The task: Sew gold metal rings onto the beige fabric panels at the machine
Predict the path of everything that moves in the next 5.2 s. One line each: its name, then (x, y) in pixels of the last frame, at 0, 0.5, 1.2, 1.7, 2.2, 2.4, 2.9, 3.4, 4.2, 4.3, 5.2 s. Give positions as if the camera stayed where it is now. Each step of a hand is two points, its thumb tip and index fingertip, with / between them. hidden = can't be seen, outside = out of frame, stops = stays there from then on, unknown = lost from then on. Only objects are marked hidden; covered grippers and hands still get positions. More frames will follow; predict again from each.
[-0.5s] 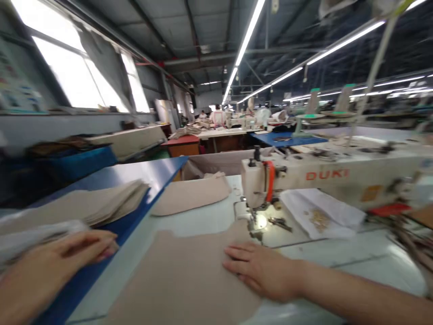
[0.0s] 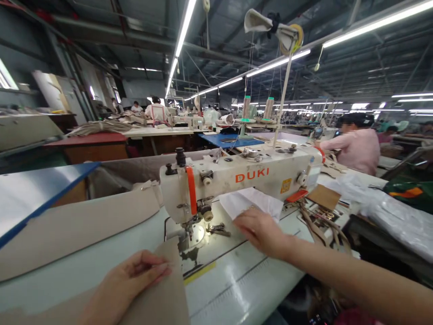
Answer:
beige fabric panel: (145, 305) outside outside outside stops
small gold metal ring: hidden hidden (179, 263) (175, 260) (173, 266) (173, 270) (165, 272) (163, 275) (160, 278) (159, 279) (169, 269)
small beige fabric tab: hidden hidden (169, 265) (167, 265) (166, 269) (166, 273) (158, 275) (157, 278) (162, 279) (161, 281) (163, 272)
right hand: (237, 230)/(230, 230) (245, 216)/(244, 217) (192, 262)/(183, 263) (172, 263)/(178, 259) (173, 266)/(175, 262) (172, 269)/(174, 271) (160, 276)/(172, 271) (161, 276)/(170, 273) (168, 279)/(168, 284) (169, 276)/(169, 284) (170, 275)/(171, 275)

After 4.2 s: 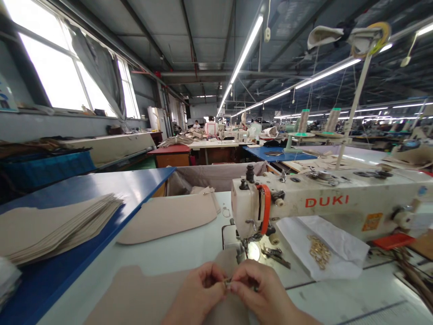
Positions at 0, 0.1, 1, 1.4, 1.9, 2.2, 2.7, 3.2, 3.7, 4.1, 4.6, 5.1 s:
beige fabric panel: (157, 302) (157, 302) (157, 302) (157, 302) (157, 302) (162, 323) outside outside outside outside (172, 324) (177, 318)
small gold metal ring: (227, 283) (226, 285) (235, 278) (235, 280) (236, 280) (238, 278) (241, 270) (240, 273) (243, 272) hidden hidden hidden
small beige fabric tab: (228, 285) (228, 287) (230, 280) (231, 282) (233, 282) (233, 277) (235, 267) (237, 268) (240, 267) (240, 266) stops
left hand: (225, 289)/(221, 288) (227, 287)/(221, 289) (229, 284)/(225, 282) (232, 283)/(234, 288) (232, 287)/(234, 284) (231, 290)/(234, 275) (226, 289)/(231, 258) (236, 280)/(240, 288) (235, 279)/(239, 289) (237, 279)/(241, 286) (238, 277)/(241, 285) (239, 274)/(242, 280)
right hand: (234, 288)/(234, 294) (235, 286)/(235, 294) (236, 285)/(236, 286) (238, 284)/(235, 288) (241, 284)/(238, 294) (245, 288)/(243, 299) (245, 277)/(245, 281) (241, 278)/(244, 282) (242, 275)/(246, 283) (262, 316)/(258, 318) (245, 324)/outside (246, 324)/outside

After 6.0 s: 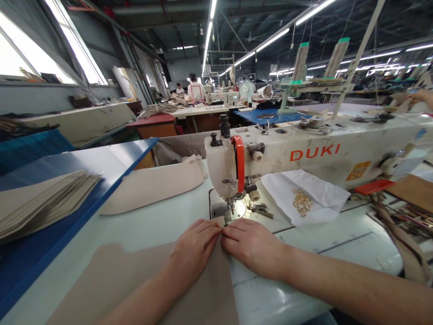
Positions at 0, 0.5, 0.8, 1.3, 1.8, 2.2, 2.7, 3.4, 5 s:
beige fabric panel: (149, 283) (162, 267) (173, 248) (174, 244) (175, 247) (169, 260) (169, 255) (171, 245) (80, 192)
small beige fabric tab: (220, 223) (226, 215) hidden hidden hidden hidden hidden hidden hidden
left hand: (217, 233)/(224, 234) (225, 224)/(232, 224) (230, 213)/(235, 214) (228, 211)/(235, 211) (228, 213)/(234, 212) (225, 218)/(232, 212) (226, 219)/(230, 211) (226, 217)/(231, 209) (32, 233)/(56, 196)
right hand: (225, 251)/(228, 248) (232, 239)/(234, 238) (236, 228)/(236, 227) (237, 224)/(237, 224) (236, 225)/(235, 223) (237, 237)/(237, 236) (236, 237)/(237, 236) (235, 231)/(236, 231) (227, 262)/(211, 255)

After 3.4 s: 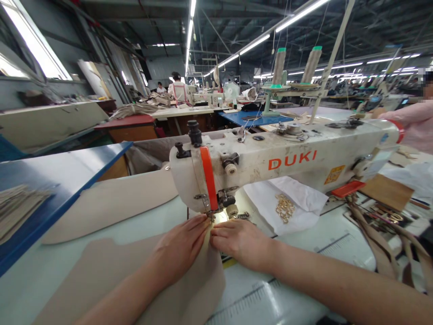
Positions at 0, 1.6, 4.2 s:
beige fabric panel: (135, 280) outside hidden
left hand: (205, 234)/(212, 222) outside unknown
right hand: (215, 250)/(217, 248) (201, 297)/(182, 290) (200, 299)/(188, 297)

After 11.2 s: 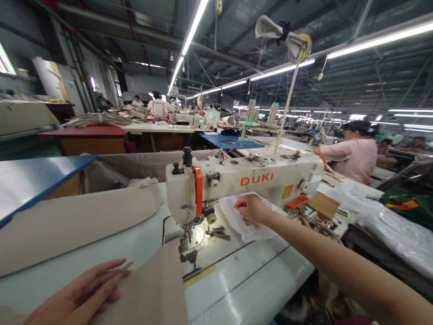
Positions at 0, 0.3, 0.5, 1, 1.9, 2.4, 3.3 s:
small gold metal ring: hidden (226, 233) (197, 259) (151, 275) (151, 279) (146, 285) (139, 302)
small beige fabric tab: hidden hidden hidden (138, 281) (143, 288) (140, 290) (147, 291)
right hand: (238, 209)/(234, 211) (225, 229)/(225, 231) (198, 261)/(200, 258) (154, 278)/(152, 267) (160, 280)/(154, 287) (151, 287)/(151, 288) outside/(140, 300)

